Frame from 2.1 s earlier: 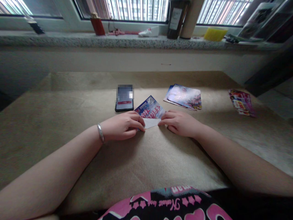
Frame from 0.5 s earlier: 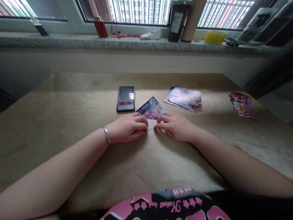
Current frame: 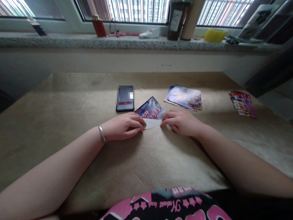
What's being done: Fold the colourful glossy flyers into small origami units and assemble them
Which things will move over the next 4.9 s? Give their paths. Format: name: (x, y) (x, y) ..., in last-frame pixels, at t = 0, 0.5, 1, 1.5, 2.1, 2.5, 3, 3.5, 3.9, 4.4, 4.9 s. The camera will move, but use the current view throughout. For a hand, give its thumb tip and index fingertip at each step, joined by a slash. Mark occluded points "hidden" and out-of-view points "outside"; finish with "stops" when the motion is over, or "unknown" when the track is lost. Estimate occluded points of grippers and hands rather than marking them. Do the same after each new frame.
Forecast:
folded blue glossy flyer with red lettering: (152, 114) (152, 115) (152, 114) (156, 114) (160, 121) (156, 122) (158, 115) (158, 115) (160, 115) (162, 115) (163, 116)
left hand: (141, 130)/(143, 134) (140, 128)/(140, 135) (143, 127)/(144, 129) (148, 129)/(154, 128) (144, 126)/(151, 127) (142, 123)/(147, 121) (148, 131)/(152, 123) (147, 128)/(149, 125) (144, 128)/(151, 126) (146, 129)/(153, 127) (144, 131)/(155, 130)
right hand: (171, 123)/(161, 127) (177, 119)/(171, 125) (180, 116)/(176, 122) (173, 119)/(165, 120) (171, 119)/(165, 117) (168, 125)/(163, 121) (164, 127)/(161, 120) (169, 126)/(165, 124) (168, 127)/(167, 130) (170, 125)/(170, 128) (169, 120)/(171, 123)

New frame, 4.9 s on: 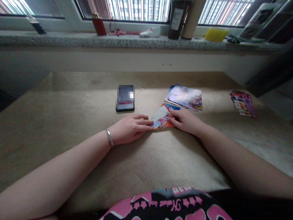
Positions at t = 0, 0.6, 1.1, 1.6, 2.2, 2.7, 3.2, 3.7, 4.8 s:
right hand: (169, 119)/(171, 123) (167, 117)/(168, 120) (167, 116)/(168, 117) (166, 116)/(169, 117) (167, 114)/(170, 115) (168, 113)/(169, 114) (157, 124)/(161, 124) (158, 122)/(161, 122) (156, 129)/(154, 129)

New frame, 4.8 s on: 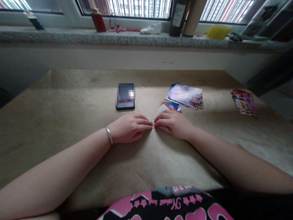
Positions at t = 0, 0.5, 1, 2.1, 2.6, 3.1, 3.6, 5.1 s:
left hand: (144, 131)/(154, 129) (142, 132)/(151, 133) (142, 127)/(149, 129) (141, 126)/(146, 129) (143, 127)/(151, 126) (142, 127)/(150, 125) (142, 126)/(150, 126) (146, 127)/(154, 125)

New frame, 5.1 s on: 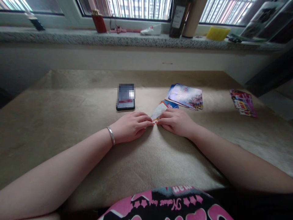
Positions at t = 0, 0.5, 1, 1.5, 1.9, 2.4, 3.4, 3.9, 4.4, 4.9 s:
right hand: (160, 123)/(158, 125) (163, 122)/(160, 124) (166, 123)/(164, 124) (170, 121)/(167, 124) (164, 121)/(162, 123) (169, 120)/(166, 123) (176, 119)/(172, 122) (180, 119)/(176, 122) (179, 116)/(176, 118) (168, 120)/(164, 120)

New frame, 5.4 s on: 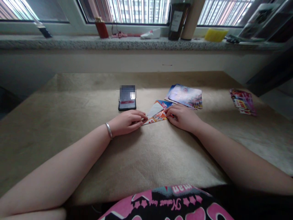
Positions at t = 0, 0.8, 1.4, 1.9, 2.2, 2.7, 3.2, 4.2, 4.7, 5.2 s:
folded blue glossy flyer with red lettering: (159, 112) (157, 115) (156, 116) (156, 119) (158, 119) (159, 121) (159, 120) (158, 119) (156, 118) (156, 117)
left hand: (143, 123)/(145, 126) (155, 133)/(156, 117) (156, 134)/(153, 114) (156, 135)/(157, 117) (156, 134)/(158, 117) (156, 137)/(156, 113) (151, 120)/(150, 115) (155, 133)/(163, 126) stops
right hand: (169, 117)/(167, 119) (162, 117)/(162, 110) (161, 122)/(161, 110) (167, 114)/(167, 113) (170, 117)/(173, 120) (167, 130)/(161, 113) (169, 130)/(161, 115) (171, 126)/(168, 121) (169, 121)/(167, 120) (168, 115)/(167, 115)

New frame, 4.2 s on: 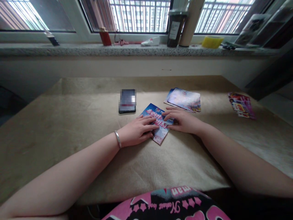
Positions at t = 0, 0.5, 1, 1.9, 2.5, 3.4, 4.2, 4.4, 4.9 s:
left hand: (152, 134)/(160, 127) (152, 134)/(160, 127) (152, 133)/(161, 128) (154, 140)/(163, 132) (155, 134)/(161, 129) (154, 136)/(161, 128) (155, 135)/(162, 128) (155, 135)/(162, 128) (156, 139)/(158, 114)
right hand: (168, 128)/(165, 123) (166, 122)/(163, 122) (165, 117)/(164, 116) (173, 115)/(168, 116) (167, 115)/(166, 114) (169, 122)/(167, 118) (166, 114)/(165, 113) (166, 114)/(166, 106) (164, 114)/(168, 114)

